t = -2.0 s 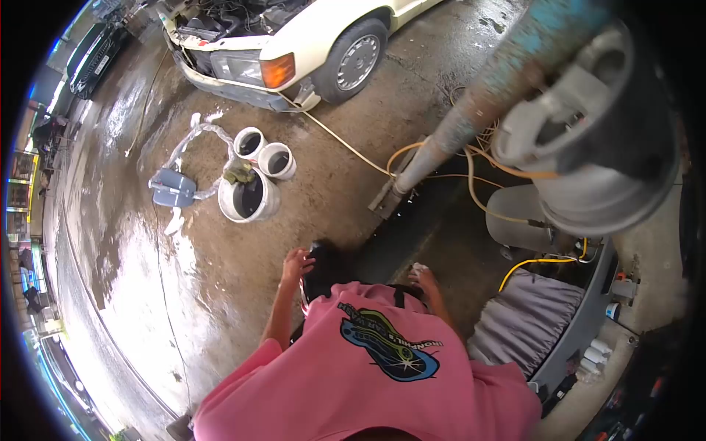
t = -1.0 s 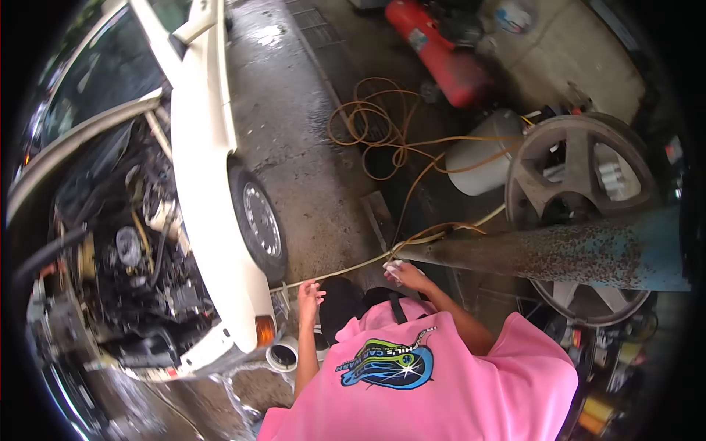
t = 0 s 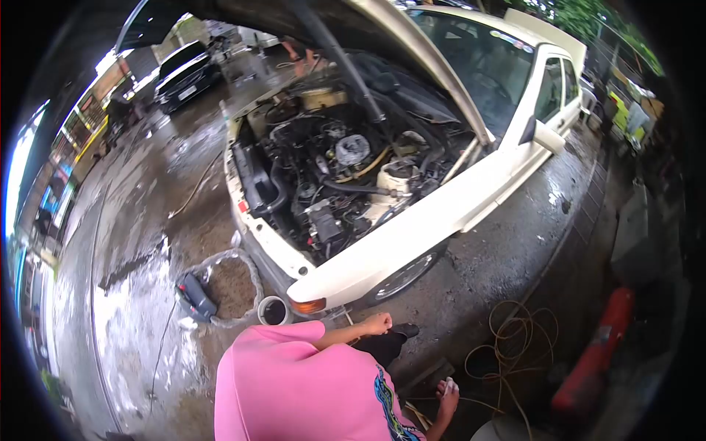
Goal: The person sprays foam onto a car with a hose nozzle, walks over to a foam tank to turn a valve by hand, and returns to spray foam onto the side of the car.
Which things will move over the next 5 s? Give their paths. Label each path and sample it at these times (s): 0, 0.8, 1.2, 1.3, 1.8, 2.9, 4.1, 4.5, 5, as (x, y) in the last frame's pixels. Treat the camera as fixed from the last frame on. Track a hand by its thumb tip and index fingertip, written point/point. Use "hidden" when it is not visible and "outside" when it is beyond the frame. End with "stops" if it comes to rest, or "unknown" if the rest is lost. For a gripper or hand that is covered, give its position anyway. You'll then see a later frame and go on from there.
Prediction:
beige foam hose with white spray nozzle: hidden (172, 214) (172, 214) (172, 214) (172, 214) (172, 214) (172, 215) (173, 218) (165, 182)
left hand: (390, 321)/(389, 321) (235, 386)/(237, 386) (156, 404)/(159, 404) (150, 400)/(152, 400) (134, 364)/(137, 365) (103, 271)/(104, 272) (178, 212)/(179, 209) (179, 215)/(180, 213) (167, 176)/(168, 176)
right hand: (451, 378)/(448, 376) (355, 389)/(355, 385) (195, 369)/(201, 370) (190, 367)/(196, 368) (179, 346)/(183, 348) (150, 283)/(152, 282) (159, 205)/(161, 207) (165, 205)/(166, 209) (170, 183)/(172, 185)

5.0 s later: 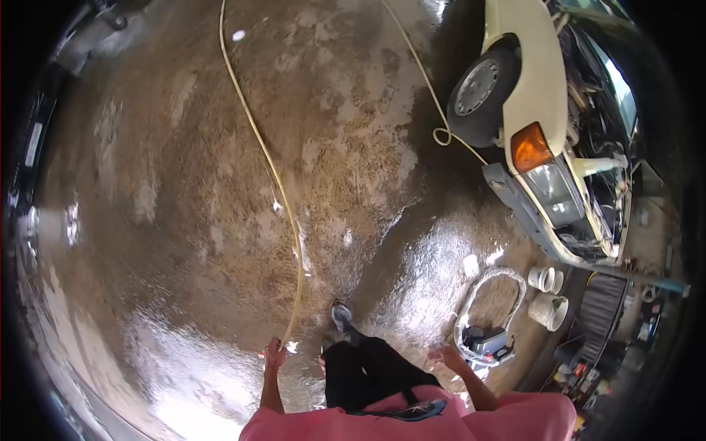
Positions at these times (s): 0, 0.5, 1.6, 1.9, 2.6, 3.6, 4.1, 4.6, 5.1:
beige foam hose with white spray nozzle: (272, 353) (175, 305) outside outside outside outside outside outside hidden
left hand: (284, 347)/(279, 341) (196, 247)/(187, 254) outside outside outside outside unknown
right hand: (437, 348)/(430, 346) (438, 214)/(430, 211) outside outside outside outside outside outside outside

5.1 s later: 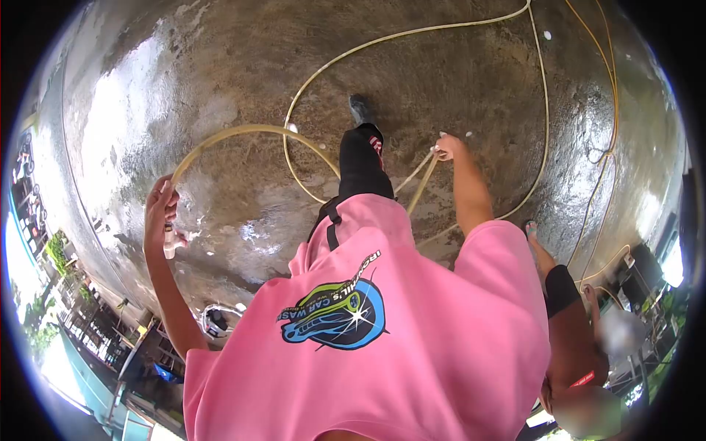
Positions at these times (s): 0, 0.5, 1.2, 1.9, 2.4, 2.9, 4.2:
beige foam hose with white spray nozzle: (171, 237) (91, 157) (64, 262) (93, 294) (109, 325) (121, 335) (167, 370)
left hand: (167, 182)/(174, 176) (101, 119)/(107, 110) (71, 249)/(68, 239) (218, 329)/(224, 329) (173, 330)/(174, 329) (178, 332)/(180, 330) (193, 351)/(195, 351)
right hand: (436, 149)/(438, 148) (439, 111)/(438, 108) (84, 254)/(84, 247) (97, 293)/(102, 291) (110, 326)/(109, 322) (120, 334)/(120, 332) (163, 369)/(163, 367)

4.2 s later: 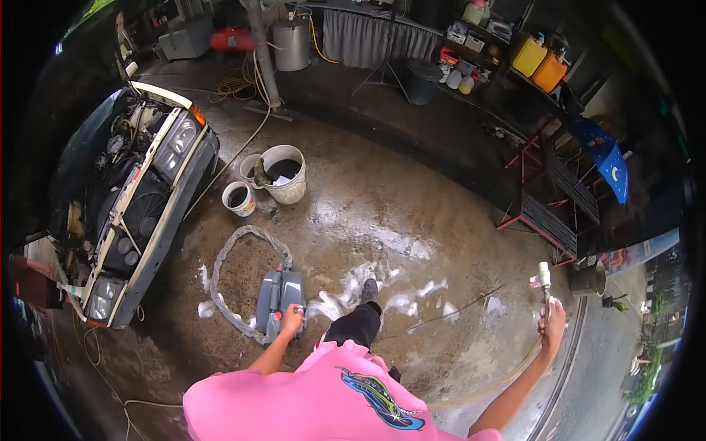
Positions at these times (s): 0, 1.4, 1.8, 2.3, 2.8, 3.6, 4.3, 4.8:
beige foam hose with white spray nozzle: (544, 278) (427, 72) (415, 78) hidden hidden hidden (452, 101) (526, 108)
blue valve lever: hidden (292, 30) (292, 30) (292, 30) (296, 23) (298, 13) hidden hidden
left hand: (302, 306)/(301, 303) (340, 41)/(339, 43) (338, 30)/(338, 32) (303, 22)/(301, 25) (295, 16)/(298, 20) (325, 21)/(330, 22) (322, 65)/(320, 74) (441, 109)/(439, 116)
right hand: (553, 297)/(545, 301) (425, 74)/(423, 76) (412, 77)/(414, 79) (392, 60)/(391, 62) (385, 56)/(385, 59) (392, 57)/(393, 60) (446, 98)/(446, 103) (504, 104)/(506, 112)

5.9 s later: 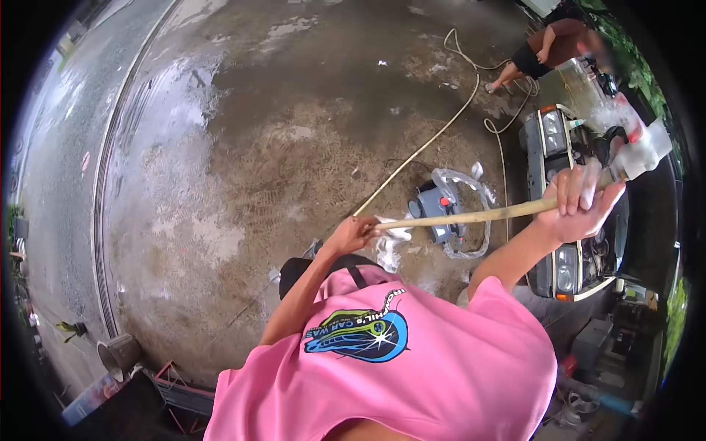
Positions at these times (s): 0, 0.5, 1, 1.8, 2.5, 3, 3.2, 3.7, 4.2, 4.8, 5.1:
beige foam hose with white spray nozzle: (638, 152) outside outside outside outside outside outside outside outside (559, 3) (567, 14)
left hand: (377, 231)/(377, 217) outside outside outside outside outside outside outside outside (558, 2)/(559, 3) (566, 13)/(566, 14)
right hand: (622, 187)/(612, 138) outside outside outside outside outside outside outside outside (560, 2)/(560, 3) (567, 13)/(567, 15)

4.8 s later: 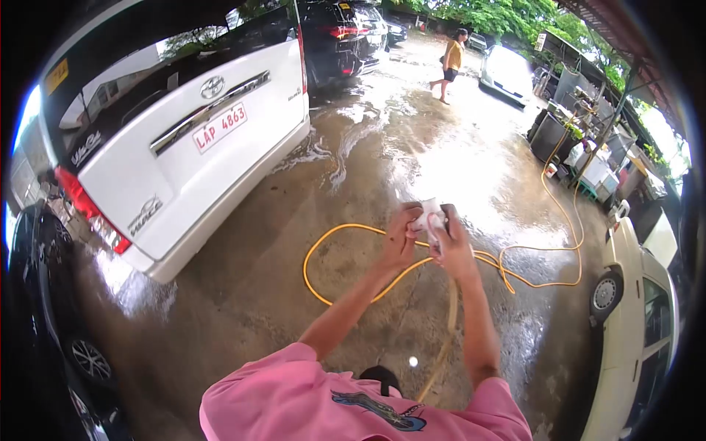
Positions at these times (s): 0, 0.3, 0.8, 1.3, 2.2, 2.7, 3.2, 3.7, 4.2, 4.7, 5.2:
beige foam hose with white spray nozzle: (431, 219) (432, 132) (421, 86) (422, 64) (419, 53) (419, 36) (415, 31) (406, 23) (399, 13) stops
left hand: (415, 220)/(422, 212) (424, 133)/(428, 135) (416, 86)/(420, 89) (416, 63)/(421, 68) (415, 53)/(420, 56) (433, 65)/(439, 68) (431, 57)/(434, 60) (417, 48)/(420, 52) (410, 53)/(413, 57) (404, 49)/(407, 53) (404, 47)/(407, 51)
right hand: (433, 216)/(433, 216) (433, 126)/(435, 131) (420, 80)/(421, 84) (422, 60)/(423, 64) (418, 48)/(419, 51) (418, 36)/(419, 37) (413, 31)/(411, 30) (404, 22)/(403, 21) (398, 12)/(397, 11) (392, 8)/(391, 8) (393, 9)/(391, 8)

